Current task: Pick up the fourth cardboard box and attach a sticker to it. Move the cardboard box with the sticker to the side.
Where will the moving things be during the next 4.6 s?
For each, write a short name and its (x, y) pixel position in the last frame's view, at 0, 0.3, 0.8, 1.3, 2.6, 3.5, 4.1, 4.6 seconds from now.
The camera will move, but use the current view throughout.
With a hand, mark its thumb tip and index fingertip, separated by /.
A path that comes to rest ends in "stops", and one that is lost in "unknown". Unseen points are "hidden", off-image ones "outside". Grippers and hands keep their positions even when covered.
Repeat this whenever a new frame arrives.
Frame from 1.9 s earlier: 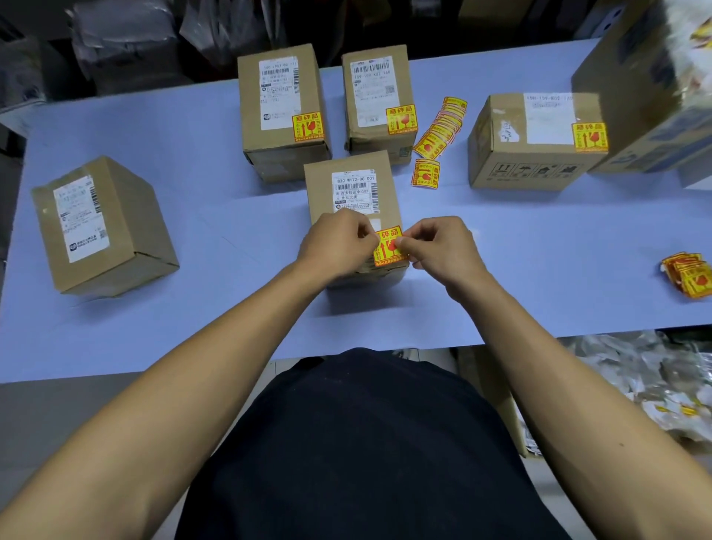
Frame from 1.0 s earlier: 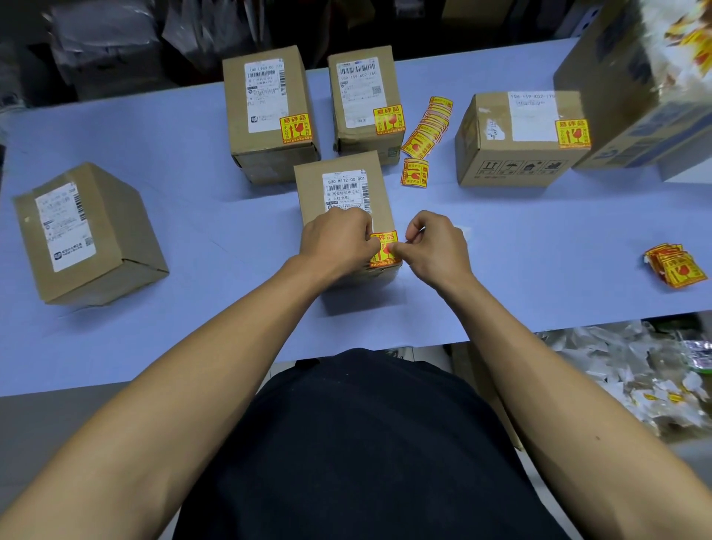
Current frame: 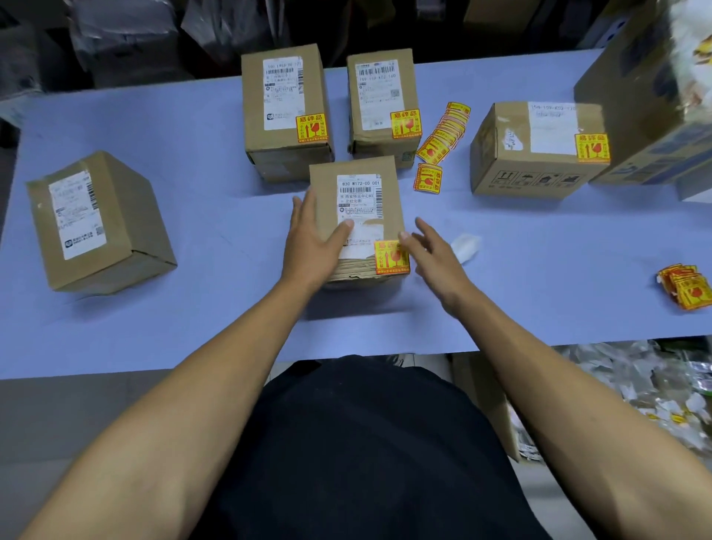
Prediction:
cardboard box with torn label and creased edge: (356, 220) (358, 220) (336, 229) (207, 225) (180, 135) (186, 139) stops
yellow and red fragile sticker: (392, 257) (392, 258) (371, 271) (253, 262) (217, 163) (207, 158) stops
left hand: (346, 220)/(310, 189) (336, 206)/(326, 209) (318, 217)/(314, 215) (183, 216)/(187, 212) (155, 121)/(165, 136) (74, 236)/(47, 211) (41, 234)/(14, 231) (54, 236)/(64, 227)
right hand: (399, 233)/(413, 219) (387, 197)/(406, 197) (359, 213)/(369, 212) (227, 202)/(231, 201) (191, 115)/(207, 137) (104, 228)/(102, 199) (91, 222)/(124, 188) (92, 213)/(126, 197)

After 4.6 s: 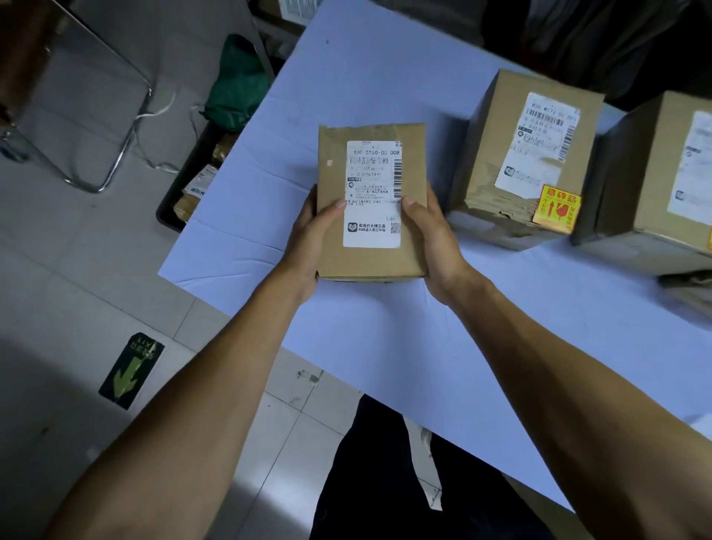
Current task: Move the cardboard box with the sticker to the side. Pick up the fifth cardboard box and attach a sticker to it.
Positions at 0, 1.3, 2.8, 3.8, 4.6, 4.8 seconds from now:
cardboard box with white label and taped end: (372, 202) (685, 387) (688, 374) stops
left hand: (346, 203)/(344, 187) (703, 394)/(676, 354) outside outside outside outside
right hand: (399, 201)/(411, 182) outside outside outside outside outside

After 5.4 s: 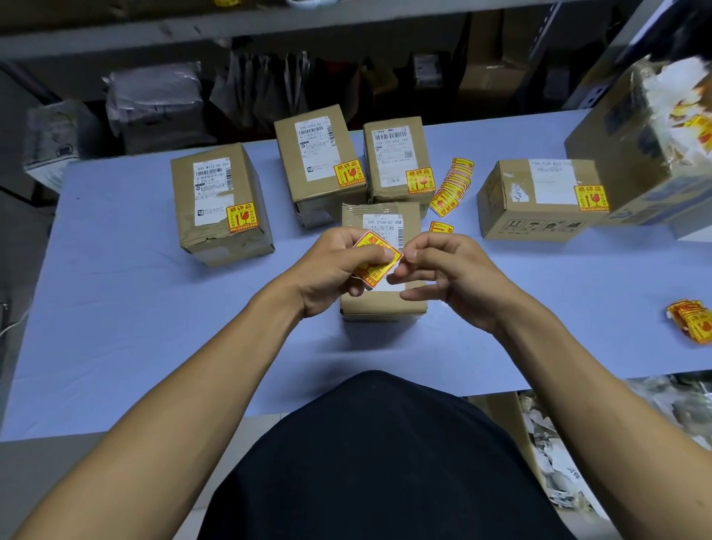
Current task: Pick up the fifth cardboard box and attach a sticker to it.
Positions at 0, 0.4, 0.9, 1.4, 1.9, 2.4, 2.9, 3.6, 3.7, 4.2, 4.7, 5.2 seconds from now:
yellow and red fragile sticker: (376, 258) (374, 261) (391, 246) (407, 246) (407, 248) (402, 260) (406, 268) (408, 267) (412, 265) (412, 268) (412, 283) (410, 295)
white sticker backing paper: hidden hidden hidden hidden (429, 248) (451, 289) (449, 291) (485, 291) stops
left hand: (391, 254)/(395, 264) (391, 256)/(393, 263) (401, 244)/(378, 236) (408, 242)/(413, 239) (386, 245)/(392, 251) (377, 255)/(385, 260) (383, 263)/(388, 268) (385, 268)/(385, 269) (392, 274)/(392, 275) (397, 269)/(402, 276) (393, 271)/(397, 280) (394, 284)/(390, 295)
right hand: (402, 252)/(399, 258) (397, 253)/(394, 260) (406, 242)/(399, 250) (408, 235)/(403, 244) (454, 250)/(449, 259) (466, 287)/(462, 293) (453, 281)/(459, 281) (415, 272)/(420, 272) (419, 272)/(424, 273) (429, 280)/(423, 278) (424, 281)/(427, 287) (421, 289)/(425, 299)

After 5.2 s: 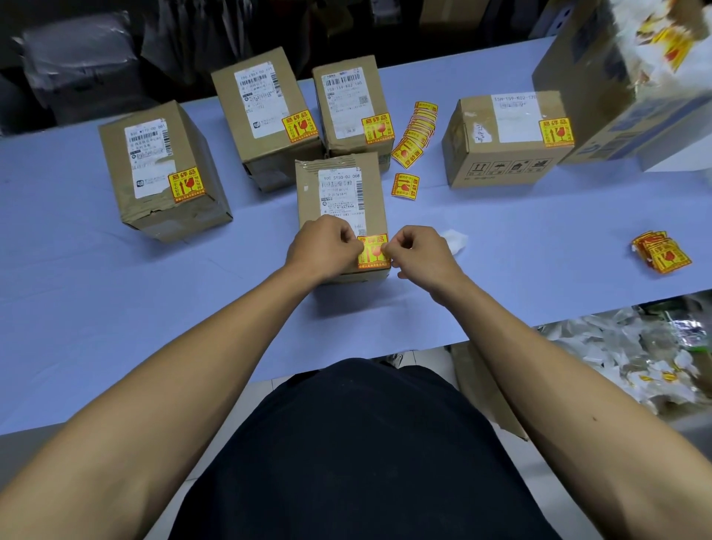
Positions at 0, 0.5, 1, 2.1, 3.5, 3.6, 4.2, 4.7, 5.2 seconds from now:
cardboard box with white label and taped end: (342, 216) (342, 216) (342, 216) (342, 216) (343, 217) (341, 220) (171, 310) (67, 293) (65, 281)
yellow and red fragile sticker: (373, 252) (376, 252) (373, 254) (374, 256) (374, 258) (372, 261) (227, 335) (127, 308) (120, 299)
left hand: (355, 242)/(351, 254) (357, 243)/(352, 254) (355, 243)/(352, 254) (353, 247)/(350, 258) (327, 211)/(323, 208) (324, 214)/(321, 211) (146, 311)/(151, 305) (33, 298)/(45, 296) (35, 281)/(45, 283)
right hand: (383, 245)/(388, 255) (387, 245)/(393, 255) (385, 247)/(391, 257) (384, 252)/(392, 262) (359, 200)/(376, 199) (358, 201)/(374, 199) (180, 284)/(195, 274) (78, 267)/(99, 263) (69, 256)/(95, 259)

